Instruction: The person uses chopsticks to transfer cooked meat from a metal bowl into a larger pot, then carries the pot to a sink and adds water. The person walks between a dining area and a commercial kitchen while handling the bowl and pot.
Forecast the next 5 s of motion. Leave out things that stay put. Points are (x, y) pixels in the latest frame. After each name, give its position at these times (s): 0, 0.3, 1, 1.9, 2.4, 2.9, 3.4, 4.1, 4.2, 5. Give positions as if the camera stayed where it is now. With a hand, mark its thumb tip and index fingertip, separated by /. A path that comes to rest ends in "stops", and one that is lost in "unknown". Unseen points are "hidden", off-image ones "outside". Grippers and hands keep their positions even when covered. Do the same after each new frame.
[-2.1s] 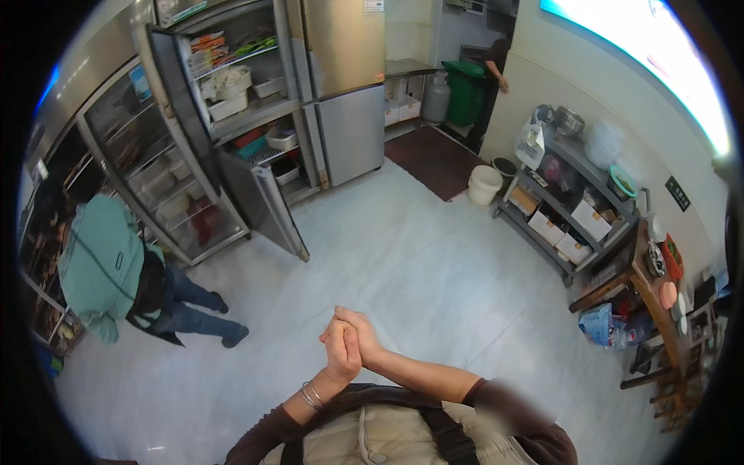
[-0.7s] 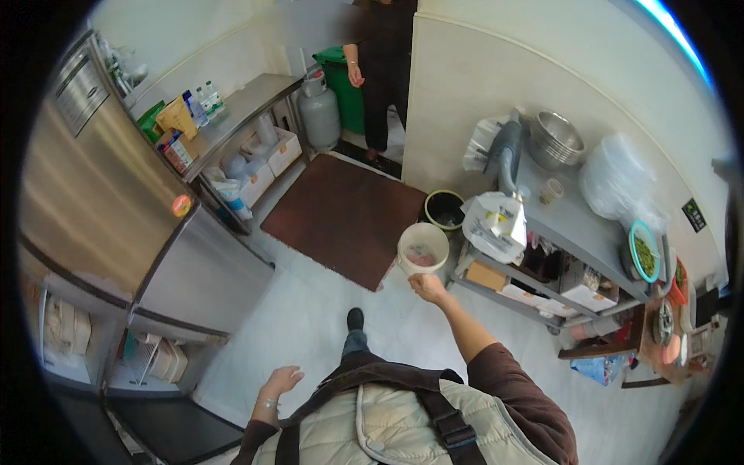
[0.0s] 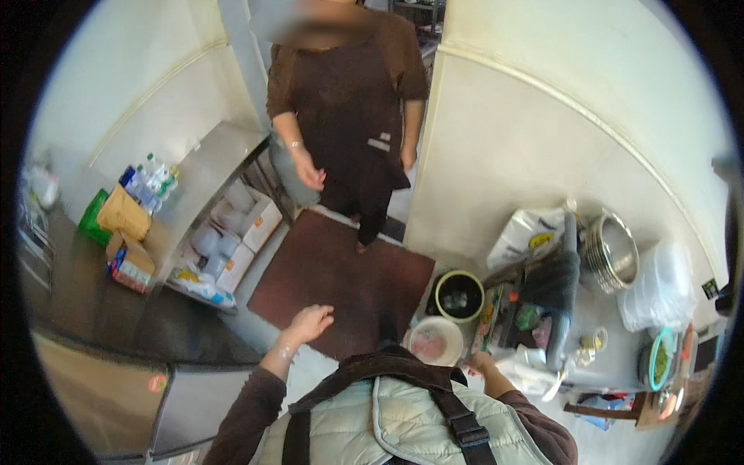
pair of long wooden chopsticks: hidden hidden hidden hidden (554, 87) (554, 87) (555, 90) hidden hidden (421, 43)
left hand: (330, 323)/(330, 312) (310, 332)/(307, 327) (313, 249)/(311, 257) (352, 87)/(352, 94) (396, 66)/(396, 68) (440, 47)/(440, 49) (455, 56)/(454, 58) (466, 61)/(465, 62) (465, 62)/(464, 62) (430, 61)/(425, 63)
right hand: (464, 364)/(467, 368) (448, 285)/(451, 285) (392, 187)/(397, 191) (450, 155)/(453, 160) (471, 109)/(474, 114) (515, 95)/(517, 97) (549, 93)/(551, 94) (552, 104)/(554, 107) (544, 96)/(545, 98) (412, 42)/(411, 46)

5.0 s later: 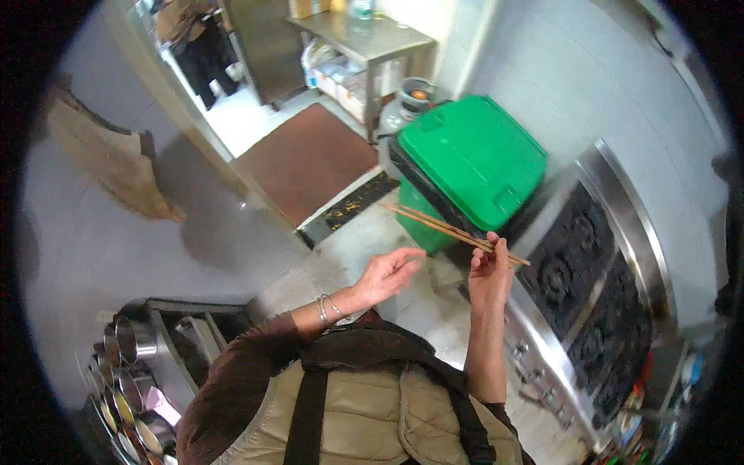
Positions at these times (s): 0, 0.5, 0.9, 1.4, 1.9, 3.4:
pair of long wooden chopsticks: (458, 234) (368, 73) (291, 32) (243, 27) (191, 50) (112, 89)
left hand: (415, 265)/(422, 255) (352, 86)/(367, 90) (254, 57)/(264, 56) (219, 56)/(226, 53) (174, 86)/(177, 86) (93, 149)/(95, 147)
right hand: (505, 242)/(491, 236) (409, 81)/(397, 83) (316, 35)/(308, 40) (251, 26)/(247, 31) (191, 48)/(190, 55) (117, 87)/(116, 90)

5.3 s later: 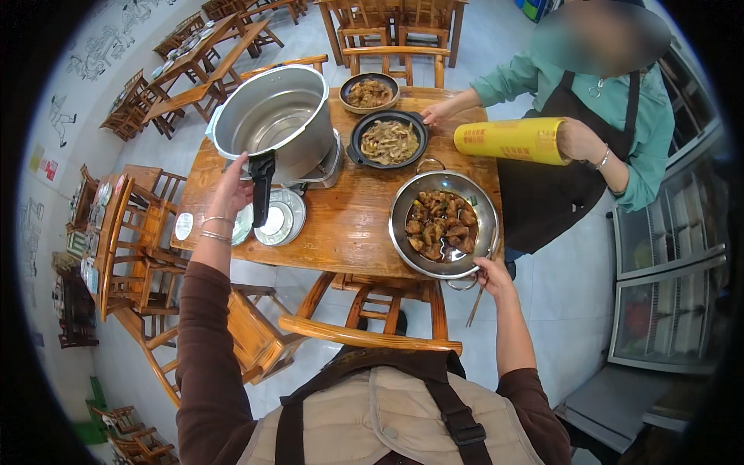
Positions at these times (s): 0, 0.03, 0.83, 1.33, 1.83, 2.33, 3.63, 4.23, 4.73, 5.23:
pair of long wooden chopsticks: (481, 286) (480, 287) (515, 314) (536, 370) (541, 404) (539, 391) (301, 224) (354, 298) (332, 297) (330, 249)
two-handled metal bowl of cooked meat: (443, 224) (442, 224) (485, 242) (532, 290) (559, 325) (545, 294) (267, 169) (253, 174) (269, 173) (285, 162)
large metal pot with black handle: (273, 124) (273, 123) (275, 119) (371, 174) (440, 213) (438, 212) (398, 213) (365, 206) (254, 189) (254, 189)
left hand: (246, 154)/(248, 170) (246, 152)/(251, 168) (246, 157)/(251, 159) (310, 209)/(316, 206) (385, 232)/(388, 229) (389, 227)/(392, 226) (238, 222)/(248, 211) (227, 216)/(235, 208) (235, 212)/(246, 203) (250, 199)/(263, 186)
right hand: (475, 257)/(474, 258) (475, 257)/(474, 258) (517, 292)/(516, 293) (550, 349)/(552, 349) (562, 384)/(562, 389) (556, 371)/(561, 367) (283, 224)/(299, 225) (337, 266)/(354, 261) (314, 269)/(325, 257) (353, 270)/(353, 251)

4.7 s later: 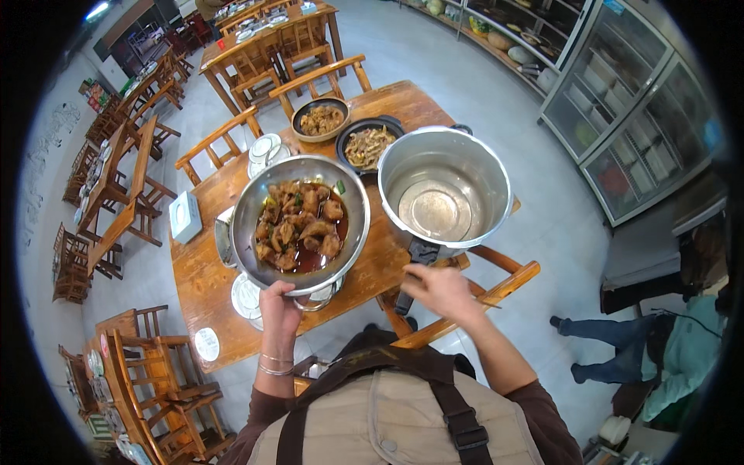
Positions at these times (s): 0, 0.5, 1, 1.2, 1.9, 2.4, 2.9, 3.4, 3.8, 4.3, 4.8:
pair of long wooden chopsticks: (448, 289) (470, 226) (438, 217) (432, 211) (451, 216) (497, 221) (460, 227) (417, 227) (500, 217) (449, 214) (439, 222)
two-handled metal bowl of cooked meat: (301, 224) (330, 198) (353, 193) (355, 194) (364, 197) (361, 198) (363, 199) (366, 201) (368, 202) (372, 205) (373, 198)
left hand: (289, 283)/(290, 269) (307, 256)/(309, 237) (327, 251)/(327, 230) (330, 251)/(330, 232) (337, 250)/(337, 235) (334, 251)/(336, 238) (336, 253)/(335, 233) (336, 251)/(339, 239) (338, 253)/(341, 238) (345, 257)/(347, 240) (343, 250)/(347, 240)
right hand: (415, 279)/(415, 263) (515, 219)/(490, 214) (461, 206)/(446, 208) (455, 196)/(440, 203) (488, 219)/(472, 221) (513, 209)/(497, 208) (477, 220)/(462, 223) (412, 253)/(422, 245) (513, 210)/(499, 211) (476, 204)/(459, 209) (456, 216)/(442, 215)

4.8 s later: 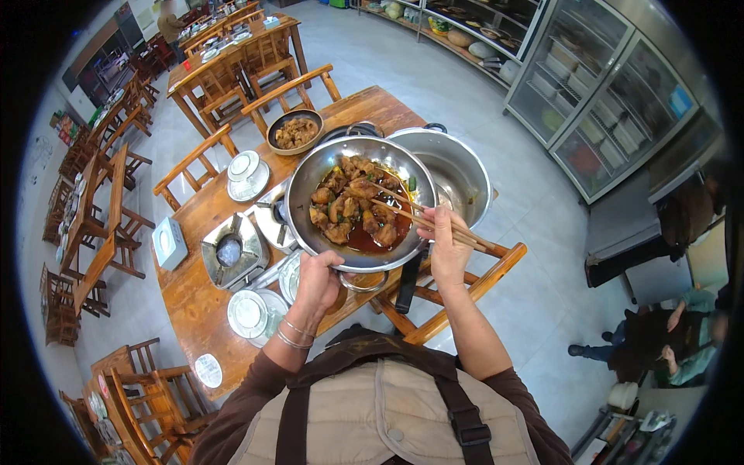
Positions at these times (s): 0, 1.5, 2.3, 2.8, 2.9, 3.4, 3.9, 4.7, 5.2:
pair of long wooden chopsticks: (428, 217) (420, 201) (443, 226) (457, 194) (431, 191) (420, 195) (493, 183) (428, 189) (426, 195)
right hand: (443, 209)/(429, 211) (423, 208)/(422, 203) (434, 222)/(436, 215) (463, 182)/(452, 181) (438, 176)/(429, 179) (416, 186)/(416, 187) (513, 179)/(498, 181) (450, 176)/(436, 186) (445, 183)/(431, 191)

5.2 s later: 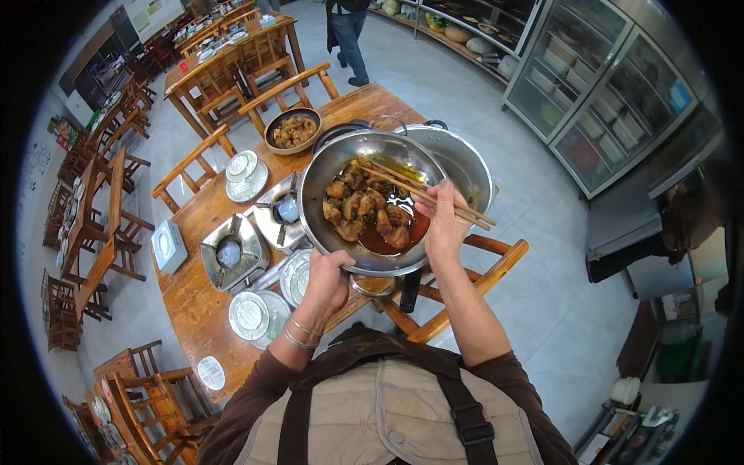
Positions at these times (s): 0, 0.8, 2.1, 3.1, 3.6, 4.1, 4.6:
pair of long wooden chopsticks: (428, 194) (403, 248) (501, 200) (393, 246) (434, 235) (446, 238) (481, 228)
right hand: (447, 182)/(432, 190) (415, 258)/(416, 258) (528, 201)/(513, 203) (396, 266)/(402, 257) (437, 241)/(435, 237) (453, 224)/(438, 232) (497, 216)/(478, 218)

